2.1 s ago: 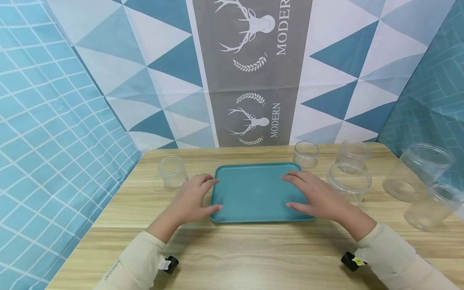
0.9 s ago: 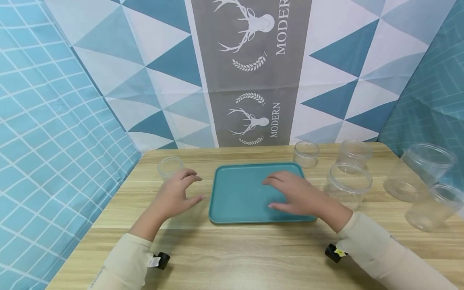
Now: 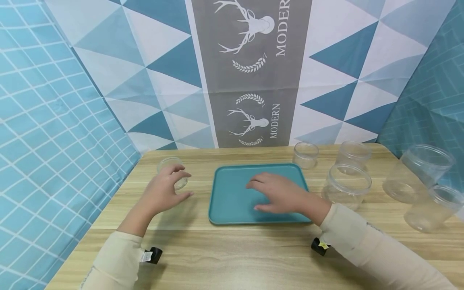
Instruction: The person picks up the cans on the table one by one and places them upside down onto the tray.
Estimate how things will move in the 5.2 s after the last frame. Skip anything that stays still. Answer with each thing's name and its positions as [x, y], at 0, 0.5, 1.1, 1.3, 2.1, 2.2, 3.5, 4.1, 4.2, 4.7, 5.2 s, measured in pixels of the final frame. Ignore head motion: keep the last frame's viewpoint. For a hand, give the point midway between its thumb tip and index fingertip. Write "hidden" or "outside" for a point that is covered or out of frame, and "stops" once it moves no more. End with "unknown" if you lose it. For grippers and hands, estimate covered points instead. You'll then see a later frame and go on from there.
small clear plastic can: [173, 172] [173, 172] [173, 172] [173, 172] [173, 172] [173, 172] [173, 173] [176, 172] [176, 172] [182, 171] [190, 170]
left hand: [185, 185] [180, 183] [175, 178] [175, 177] [169, 170] [169, 170] [172, 165] [174, 165] [174, 164] [180, 163] [188, 162]
right hand: [246, 199] [238, 202] [230, 205] [228, 205] [225, 202] [223, 202] [212, 199] [212, 195] [212, 195] [214, 193] [218, 190]

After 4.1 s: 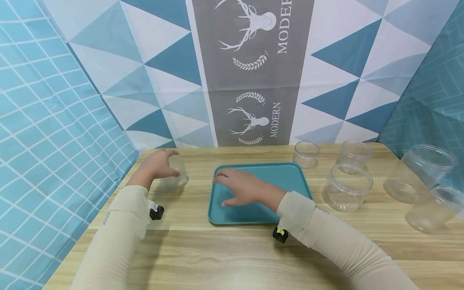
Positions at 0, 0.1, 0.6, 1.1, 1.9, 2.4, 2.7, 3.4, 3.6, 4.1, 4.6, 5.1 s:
small clear plastic can: [175, 172] [175, 172] [181, 171] [189, 170] [196, 169] [201, 170] [205, 170] [212, 172] [215, 173] [223, 172] [232, 168] [238, 163]
left hand: [173, 164] [173, 163] [179, 162] [188, 162] [196, 163] [201, 165] [203, 166] [211, 168] [214, 169] [222, 169] [229, 165] [233, 160]
right hand: [212, 195] [212, 195] [214, 193] [218, 190] [225, 184] [228, 182] [229, 180] [233, 171] [237, 166] [241, 166] [242, 164] [247, 155]

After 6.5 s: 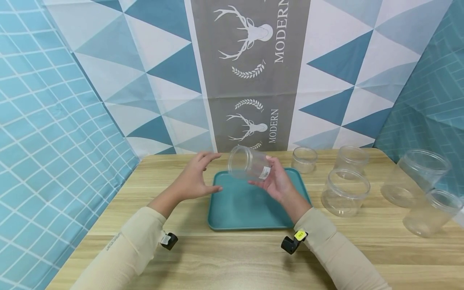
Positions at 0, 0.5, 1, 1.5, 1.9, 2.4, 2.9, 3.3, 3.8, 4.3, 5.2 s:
small clear plastic can: [249, 164] [250, 165] [253, 164] [250, 163] [243, 166] [234, 170] [231, 174] [231, 176] [228, 177] stops
left hand: [217, 172] [202, 183] [204, 197] [206, 201] stops
right hand: [259, 158] [260, 156] [261, 152] [255, 151] [245, 152] [231, 156] [224, 162] [220, 167] [215, 169] stops

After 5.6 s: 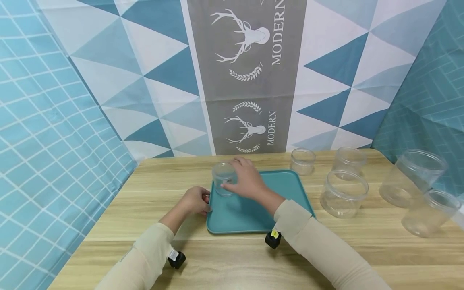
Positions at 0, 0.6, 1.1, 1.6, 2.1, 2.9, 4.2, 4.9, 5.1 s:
left hand: [205, 204] [208, 200] [223, 205] [239, 208] [249, 206] [262, 210] [274, 215] [281, 216] [283, 215]
right hand: [219, 173] [234, 178] [252, 187] [267, 191] [287, 187] [313, 183] [331, 188] stops

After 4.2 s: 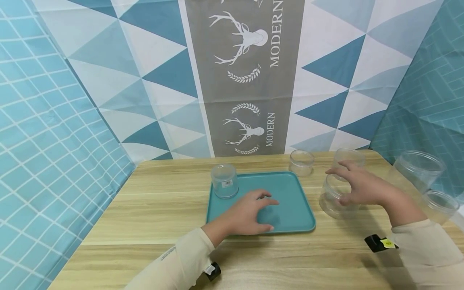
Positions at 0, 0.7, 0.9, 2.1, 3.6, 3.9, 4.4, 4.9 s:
wide clear plastic can: [342, 195] [342, 195] [342, 195] [342, 197] [328, 188] [323, 188] [307, 189] [288, 191]
left hand: [273, 217] [280, 217] [282, 217] [289, 211] [288, 196] [286, 192] [283, 188] [273, 177]
right hand: [330, 189] [332, 190] [332, 190] [335, 188] [322, 182] [317, 182] [306, 183] [291, 189]

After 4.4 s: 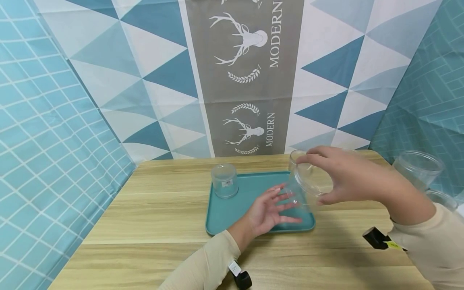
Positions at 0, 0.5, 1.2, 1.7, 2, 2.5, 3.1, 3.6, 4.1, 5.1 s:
wide clear plastic can: [306, 188] [287, 189] [286, 190] [282, 188] [279, 188] [274, 187] [266, 183] [267, 182] [266, 179] [268, 174]
left hand: [282, 187] [272, 177] [266, 176] [259, 178] [255, 179] [250, 174] [245, 169] [250, 167] [254, 163] [265, 160]
right hand: [305, 182] [291, 188] [286, 190] [296, 171] [310, 160] [312, 167] [308, 180] [305, 190] [301, 194] [305, 197]

